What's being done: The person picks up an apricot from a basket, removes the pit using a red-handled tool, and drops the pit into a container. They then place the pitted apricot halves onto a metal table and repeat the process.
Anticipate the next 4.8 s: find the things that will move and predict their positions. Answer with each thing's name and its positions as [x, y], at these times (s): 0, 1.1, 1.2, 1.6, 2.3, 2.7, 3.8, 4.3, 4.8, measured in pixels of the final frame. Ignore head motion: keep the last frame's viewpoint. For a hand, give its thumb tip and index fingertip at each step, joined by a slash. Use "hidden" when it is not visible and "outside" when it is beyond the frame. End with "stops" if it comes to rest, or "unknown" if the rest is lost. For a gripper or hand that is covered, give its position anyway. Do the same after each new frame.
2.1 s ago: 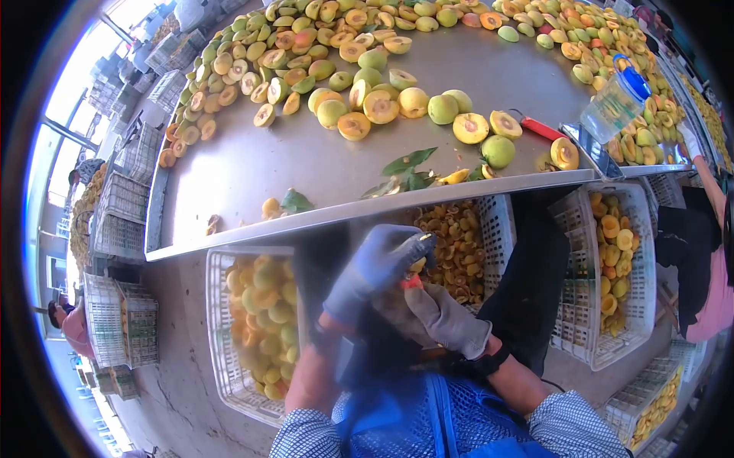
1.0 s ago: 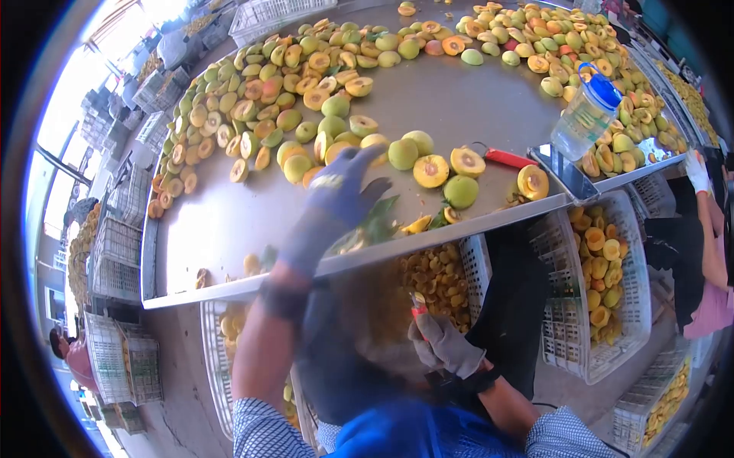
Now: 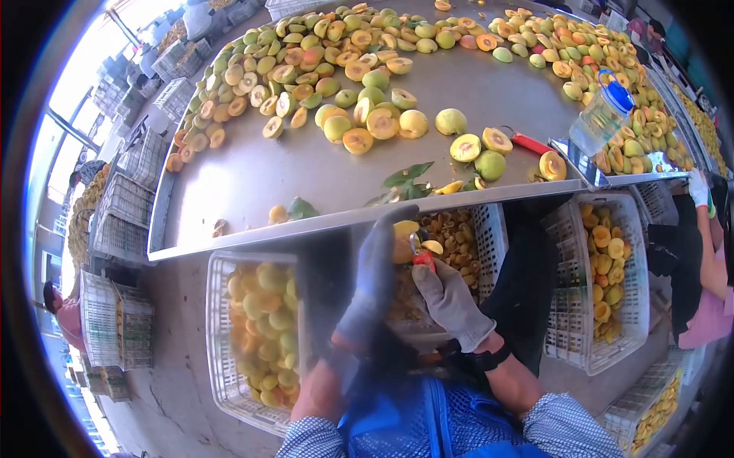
red-handled pitting tool: [422, 259] [421, 271] [422, 271] [423, 282] [449, 266] [468, 261] [427, 270] [426, 277] [423, 289]
green-skinned apricot half: [404, 240] [420, 248] [423, 248] [428, 250] hidden hidden hidden hidden hidden
yellow-green apricot half: [466, 148] [466, 148] [466, 148] [466, 148] [466, 148] [471, 150] [422, 246] [427, 253] [431, 258]
left hand: [383, 223]/[411, 216] [412, 228]/[429, 237] [416, 229]/[432, 238] [422, 229]/[437, 246] [332, 209]/[326, 198] [474, 157]/[467, 134] [413, 221]/[429, 233] [425, 231]/[437, 241] [429, 231]/[442, 251]
right hand: [417, 269]/[411, 279] [402, 293]/[407, 290] [408, 299]/[411, 301] [429, 281]/[424, 304] [452, 262]/[439, 288] [470, 262]/[455, 286] [419, 280]/[417, 279] [423, 282]/[414, 303] [429, 285]/[415, 313]

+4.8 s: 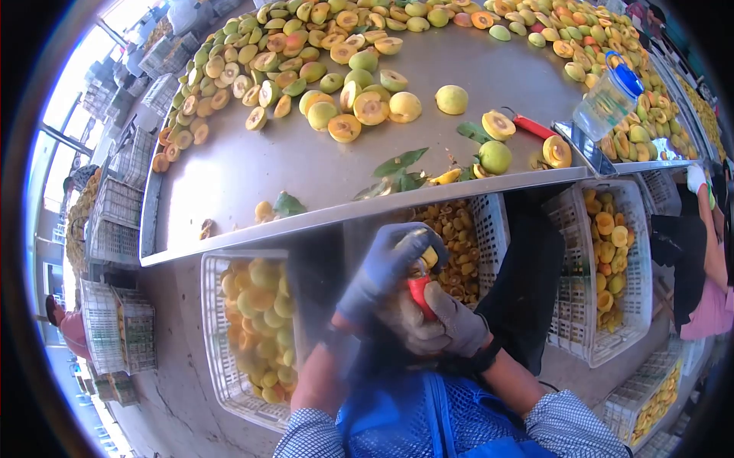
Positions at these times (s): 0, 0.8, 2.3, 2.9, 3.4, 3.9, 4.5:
red-handled pitting tool: [419, 291] [432, 271] [413, 269] [412, 290] [415, 295] [442, 300] [436, 266]
orange-fleshed apricot half: [344, 127] [342, 127] [406, 245] [413, 258] [415, 264] [331, 271] hidden
left hand: [424, 230]/[439, 249] [345, 136]/[324, 119] [390, 221]/[416, 235] [418, 241]/[426, 261] [405, 236]/[434, 263] [313, 245]/[332, 249] [423, 114]/[416, 89]
right hand: [425, 287]/[411, 316] [430, 280]/[425, 301] [395, 288]/[393, 280] [415, 288]/[408, 317] [425, 292]/[415, 313] [434, 302]/[436, 318] [433, 272]/[437, 296]

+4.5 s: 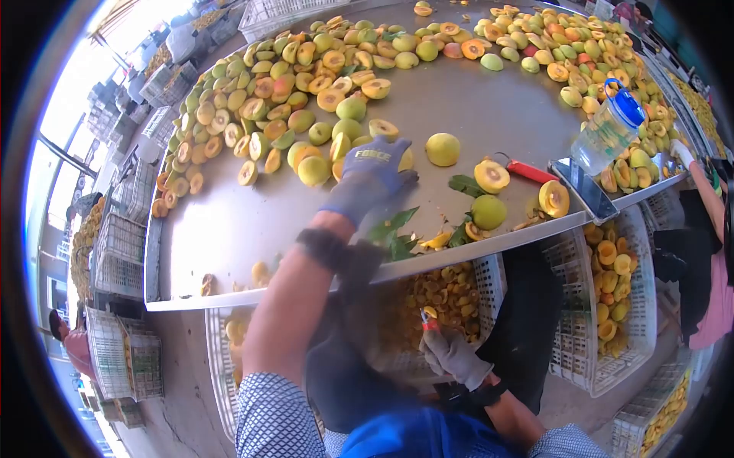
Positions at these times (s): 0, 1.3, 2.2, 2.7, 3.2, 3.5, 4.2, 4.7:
red-handled pitting tool: [430, 324] [415, 337] [405, 341] [400, 353] [408, 352] [414, 349] [424, 330] [427, 322]
yellow apricot half: [403, 160] [399, 328] [403, 320] [406, 325] [413, 328] [414, 331] hidden hidden
orange-fleshed apricot half: [342, 169] [342, 169] [342, 169] [342, 169] [342, 169] [342, 169] [342, 169] [358, 181]
left hand: [412, 171]/[404, 143] [385, 314]/[404, 303] [408, 309]/[411, 304] [415, 317]/[421, 314] [406, 312]/[424, 310] [396, 310]/[430, 316] [278, 314]/[268, 300] [359, 184]/[341, 167]
right hand: [427, 330]/[432, 352] [407, 349]/[406, 341] [392, 356]/[389, 359] [403, 355]/[406, 380] [417, 344]/[403, 370] [418, 346]/[419, 353] [428, 331]/[421, 352] [426, 331]/[423, 349]

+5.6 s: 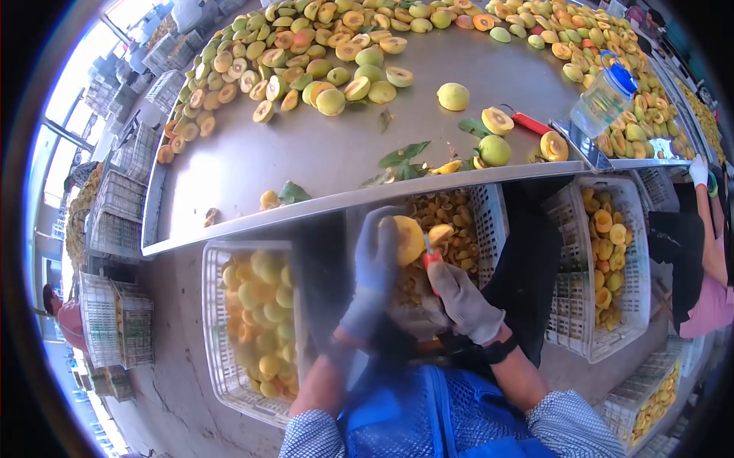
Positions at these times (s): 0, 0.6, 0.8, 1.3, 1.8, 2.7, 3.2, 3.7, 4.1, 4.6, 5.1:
red-handled pitting tool: [432, 259] [429, 255] [427, 258] [423, 262] [419, 259] [409, 279] [403, 291] [408, 286] [411, 282] [416, 274] [433, 257]
orange-fleshed apricot half: [405, 239] [417, 233] [417, 234] [419, 240] [417, 239] [413, 260] [410, 274] [415, 262] [421, 251] [415, 237] hidden
left hand: [390, 220]/[400, 212] [405, 219]/[413, 212] [407, 221]/[410, 214] [411, 226]/[417, 227] [409, 229]/[414, 225] [426, 242]/[424, 243] [423, 255]/[425, 261] [428, 244]/[429, 255] [423, 230]/[433, 243] [397, 213]/[428, 230] [310, 201]/[308, 186]
right hand: [444, 260]/[432, 286] [422, 263]/[422, 262] [421, 263]/[417, 264] [411, 269]/[407, 280] [403, 274]/[400, 289] [393, 319]/[398, 313] [404, 307]/[399, 322] [408, 301]/[404, 316] [420, 278]/[412, 304] [410, 284]/[413, 309] [434, 263]/[430, 288]

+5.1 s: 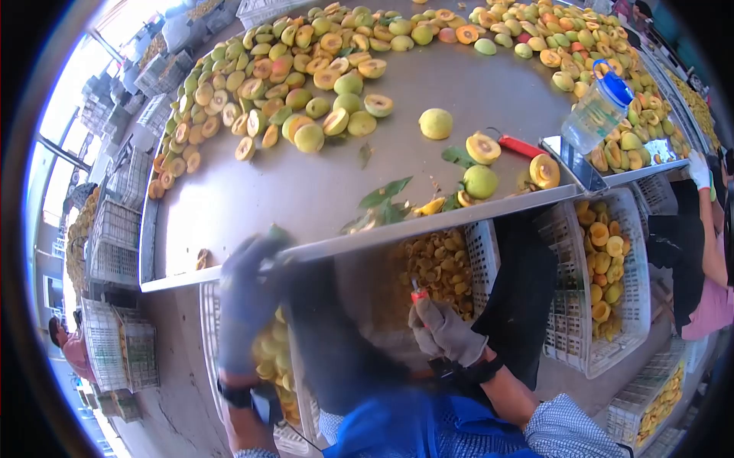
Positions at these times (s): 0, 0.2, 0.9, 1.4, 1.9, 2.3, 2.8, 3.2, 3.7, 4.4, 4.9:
red-handled pitting tool: [419, 297] [430, 294] [423, 274] [413, 278] [415, 282] [419, 288] [413, 294] [412, 300] [410, 301] [409, 304] [403, 307]
pale yellow-green apricot half: [436, 124] [436, 124] [383, 240] [400, 250] [407, 253] [398, 267] [402, 265] [402, 276] [406, 271] [392, 278] [390, 279]
left hand: [289, 258]/[286, 242] [422, 140]/[413, 111] [369, 229]/[389, 212] [385, 251]/[396, 233] [401, 252]/[399, 231] [402, 270]/[393, 248] [385, 254]/[391, 242] [392, 255]/[417, 259] [404, 260]/[415, 260] [412, 274]/[412, 263] [407, 276]/[412, 265]
right hand: [420, 304]/[417, 326] [430, 296]/[426, 322] [414, 286]/[420, 282] [404, 290]/[407, 287] [403, 293]/[402, 284] [407, 302]/[407, 288] [401, 300]/[400, 304] [400, 308]/[395, 307] [397, 312]/[389, 319] [401, 314]/[396, 336] [377, 341]/[397, 344]

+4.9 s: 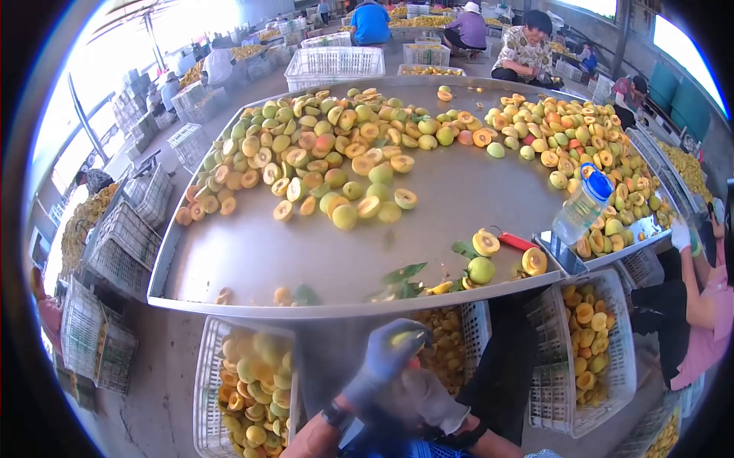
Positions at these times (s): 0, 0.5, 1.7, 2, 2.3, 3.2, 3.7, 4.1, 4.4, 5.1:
red-handled pitting tool: [413, 363] [415, 359] [417, 366] [414, 368] [414, 368] [419, 380] [428, 365] [437, 358] [449, 354] [433, 341]
pale yellow-green apricot half: [405, 340] [413, 338] [413, 339] [415, 343] [420, 345] [430, 356] [294, 355] hidden hidden hidden
green-skinned apricot half: [481, 270] [481, 270] [481, 270] [481, 270] [481, 270] [481, 270] [481, 270] [481, 270] [478, 262] [419, 324]
left hand: [420, 337]/[424, 329] [407, 327]/[427, 329] [431, 339]/[433, 338] [426, 342]/[433, 344] [422, 337]/[434, 337] [415, 340]/[442, 351] [308, 351]/[302, 340] [462, 278]/[461, 256] [480, 267]/[481, 246] [405, 309]/[426, 310]
right hand: [389, 388]/[403, 394] [415, 366]/[411, 389] [423, 359]/[421, 394] [421, 364]/[413, 394] [423, 369]/[416, 393] [428, 382]/[419, 403] [434, 358]/[423, 380] [437, 359]/[429, 382] [447, 359]/[439, 379] [421, 354]/[417, 344]

